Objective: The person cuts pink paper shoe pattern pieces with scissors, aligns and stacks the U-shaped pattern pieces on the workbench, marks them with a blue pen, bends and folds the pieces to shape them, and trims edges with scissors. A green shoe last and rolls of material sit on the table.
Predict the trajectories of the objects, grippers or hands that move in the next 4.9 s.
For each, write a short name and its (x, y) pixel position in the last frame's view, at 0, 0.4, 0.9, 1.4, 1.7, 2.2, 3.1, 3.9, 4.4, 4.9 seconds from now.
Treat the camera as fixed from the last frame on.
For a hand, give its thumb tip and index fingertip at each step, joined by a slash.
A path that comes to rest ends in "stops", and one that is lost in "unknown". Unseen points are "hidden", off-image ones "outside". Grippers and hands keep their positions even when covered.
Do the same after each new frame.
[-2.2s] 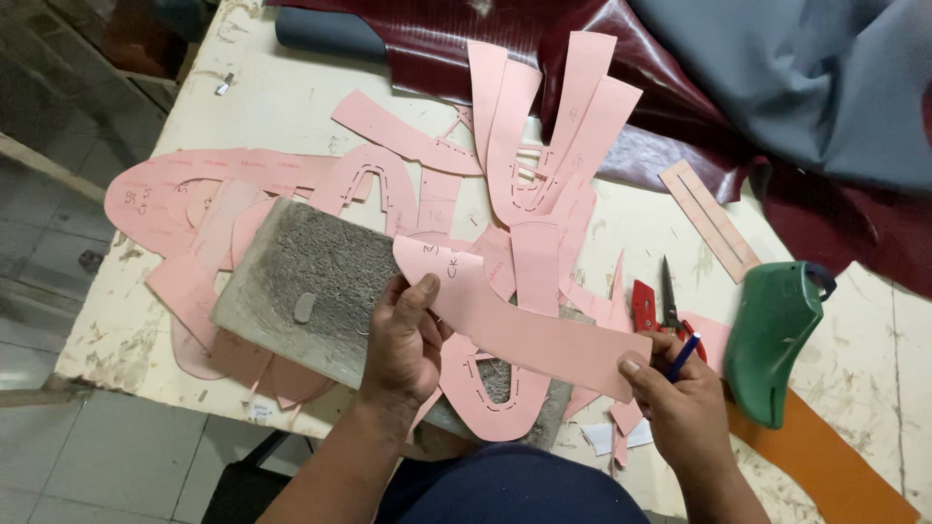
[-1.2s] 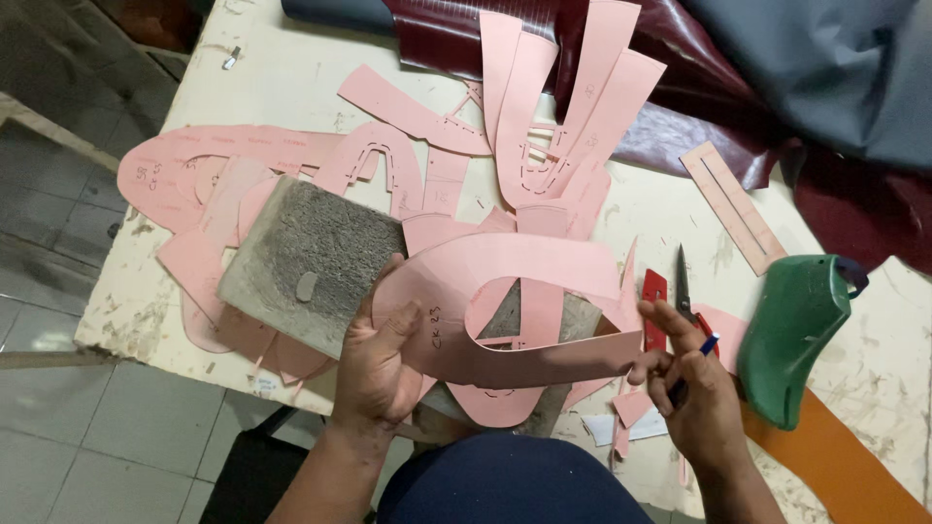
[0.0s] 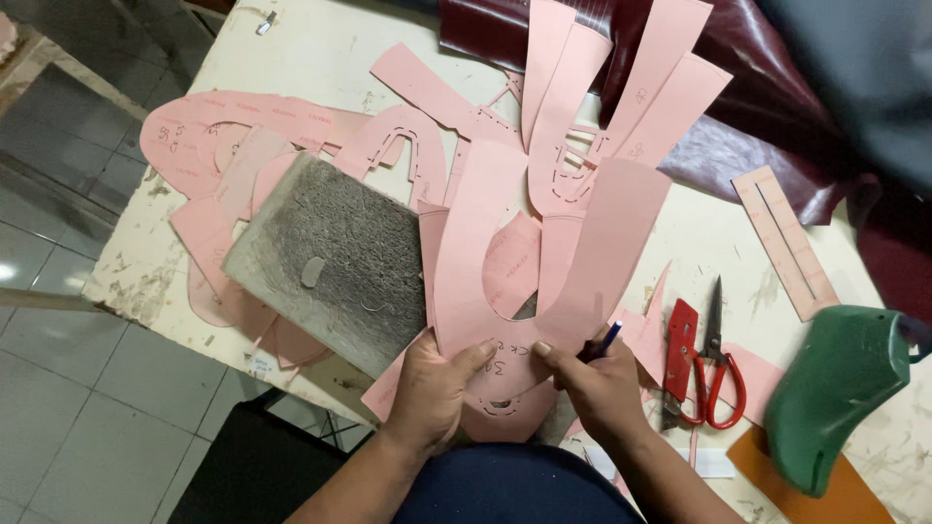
pink U-shaped paper pattern marked 39 CK 23: (507, 344) (506, 355) (531, 319) (636, 280) (681, 264) (672, 253) stops
pink U-shaped paper pattern with slots and crossbar: (498, 424) (498, 424) (498, 424) (466, 349) (443, 333) (440, 335) (420, 318) (437, 341) (441, 330) (484, 356)
blue pen: (603, 345) (588, 348) (623, 331) (709, 311) (755, 315) (666, 318) (638, 328) (681, 342) stops
red-handled scissors: (714, 352) (714, 352) (714, 352) (714, 352) (714, 352) (714, 352) (714, 352) (722, 354) (754, 357) (721, 367)
left hand: (490, 345)/(489, 309) (474, 335)/(483, 317) (445, 332)/(456, 321) (437, 316)/(433, 290) (428, 307)/(440, 292) (422, 311)/(434, 294) (415, 295)/(417, 253) (453, 287)/(479, 280) (448, 253)/(502, 258) (505, 265)/(545, 300)
right hand: (542, 347)/(552, 345) (533, 362)/(528, 347) (574, 332)/(572, 331) (660, 296)/(666, 299) (703, 293)/(703, 293) (626, 314)/(614, 296) (627, 339)/(639, 321) (688, 388)/(724, 374) (727, 405)/(757, 391) (684, 444)/(618, 385)

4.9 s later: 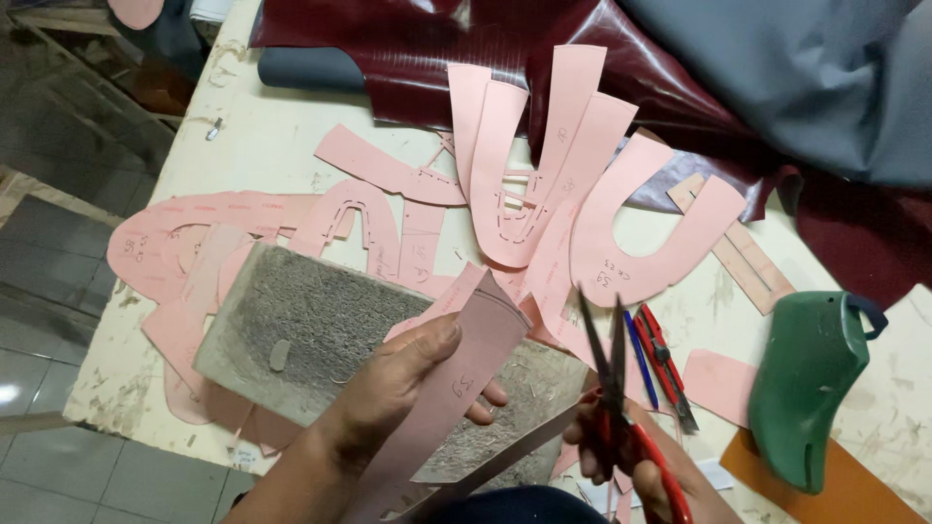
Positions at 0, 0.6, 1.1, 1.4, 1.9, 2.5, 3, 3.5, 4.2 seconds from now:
pink U-shaped paper pattern with slots and crossbar: (434, 415) (455, 438) (457, 436) (458, 437) (459, 438) (458, 439) (455, 441) (453, 444) (460, 453)
red-handled scissors: (612, 400) (593, 408) (586, 397) (582, 396) (580, 394) stops
left hand: (447, 320)/(496, 345) (478, 346)/(525, 376) (478, 347)/(523, 374) (481, 349)/(526, 376) (481, 350)/(524, 377) (480, 350)/(526, 379) (476, 353)/(520, 385) (475, 356)/(515, 388) (489, 368)/(516, 409)
right hand: (653, 465)/(592, 412) (605, 510)/(568, 433) (597, 493)/(565, 421) (599, 492)/(566, 418) (579, 478)/(570, 423) (588, 480)/(571, 431) (585, 474)/(571, 433) (597, 458)/(578, 436) (593, 471)/(580, 431)

